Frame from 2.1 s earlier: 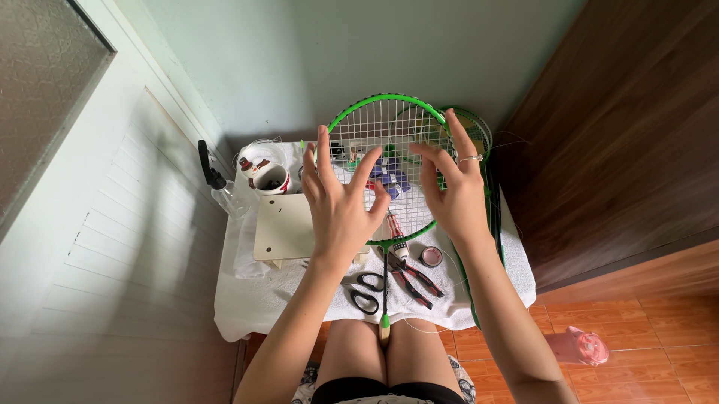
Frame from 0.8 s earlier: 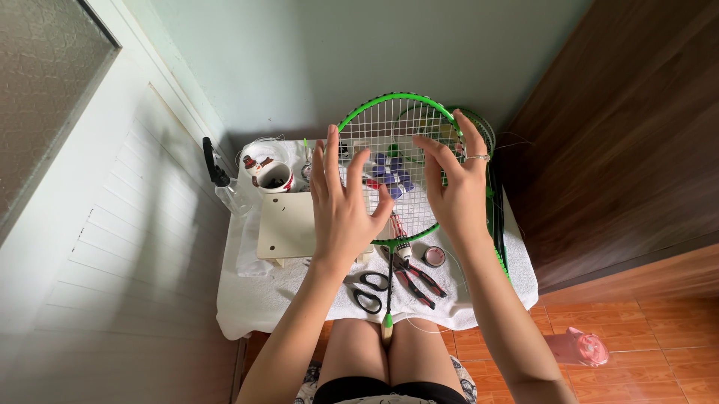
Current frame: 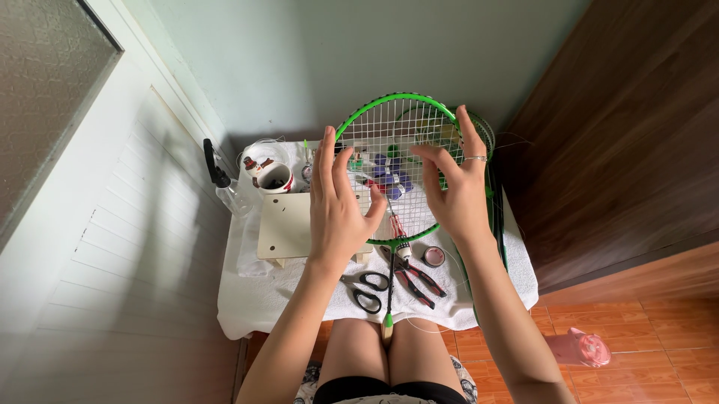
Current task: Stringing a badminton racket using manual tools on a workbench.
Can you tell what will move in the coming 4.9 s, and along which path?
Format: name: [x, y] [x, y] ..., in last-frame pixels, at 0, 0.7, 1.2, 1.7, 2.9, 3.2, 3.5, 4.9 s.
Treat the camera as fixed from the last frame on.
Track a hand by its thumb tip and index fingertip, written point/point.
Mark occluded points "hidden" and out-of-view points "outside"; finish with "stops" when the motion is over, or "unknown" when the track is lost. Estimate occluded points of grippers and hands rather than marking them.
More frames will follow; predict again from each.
left hand: [372, 186]/[346, 149] [370, 188]/[362, 154] [375, 189]/[370, 152] [379, 191]/[381, 151] [382, 249]/[392, 249] stops
right hand: [428, 161]/[417, 150] [421, 168]/[407, 156] [416, 169]/[403, 156] [421, 170]/[408, 157] [408, 168]/[408, 158] [415, 163]/[416, 154] [421, 160]/[421, 151] [425, 163]/[419, 153]

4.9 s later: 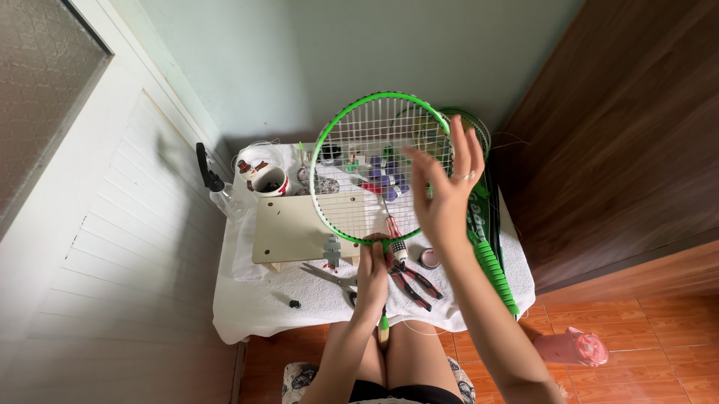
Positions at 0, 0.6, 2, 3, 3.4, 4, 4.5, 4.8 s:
right hand: [417, 164]/[411, 154] [393, 164]/[384, 155] [381, 173]/[370, 164] [388, 170]/[377, 161] [389, 171]/[380, 162] [421, 163]/[411, 149] [417, 167]/[410, 151] [381, 183]/[371, 171]

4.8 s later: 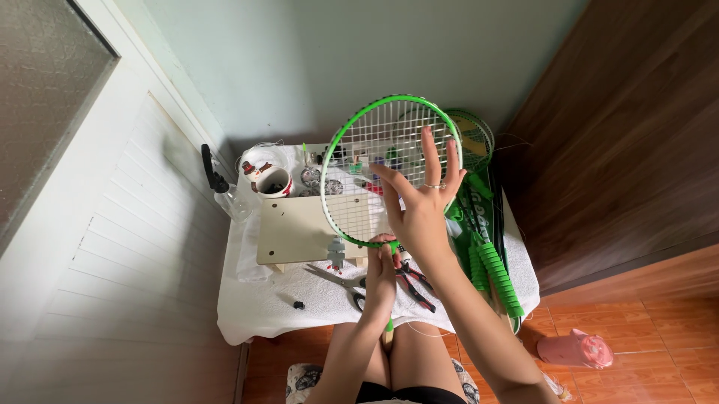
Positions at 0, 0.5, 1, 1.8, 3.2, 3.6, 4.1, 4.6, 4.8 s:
left hand: [387, 246]/[396, 239] [389, 246]/[398, 240] [389, 245]/[398, 240] [387, 245]/[395, 240] [380, 245]/[390, 241] [378, 243]/[387, 239] [353, 225]/[327, 207] [323, 151]/[343, 146] [321, 150]/[345, 146]
right hand: [386, 184]/[376, 173] [386, 175]/[375, 167] [396, 176]/[386, 168] [402, 177]/[393, 166] [434, 168]/[425, 158] [443, 166]/[436, 153] [458, 164]/[437, 152] stops

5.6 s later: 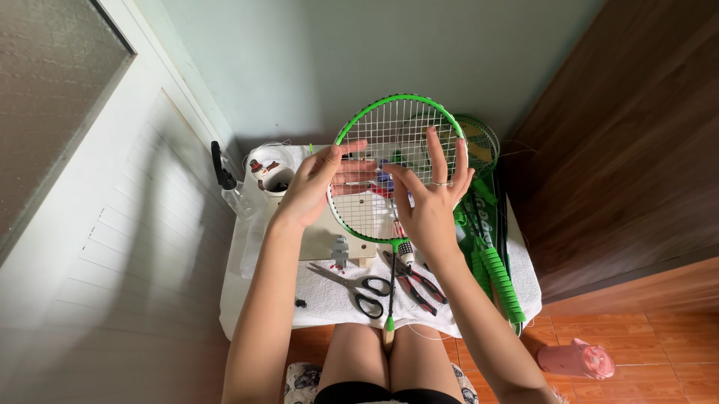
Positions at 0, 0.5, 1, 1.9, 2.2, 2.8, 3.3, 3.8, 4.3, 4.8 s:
left hand: [336, 146]/[363, 145] [333, 148]/[364, 145] [334, 147]/[365, 145] [328, 147]/[359, 147] [325, 147]/[355, 147] [323, 141]/[353, 140] [326, 141]/[356, 140] [324, 141]/[350, 136] [329, 142]/[359, 140] [330, 142]/[362, 143]
right hand: [395, 180]/[387, 172] [403, 180]/[395, 172] [413, 178]/[404, 170] [431, 180]/[421, 170] [445, 178]/[434, 165] [447, 170]/[439, 161] [419, 172]/[410, 161] [420, 172]/[411, 161] [406, 183]/[399, 174] [404, 181]/[394, 170]

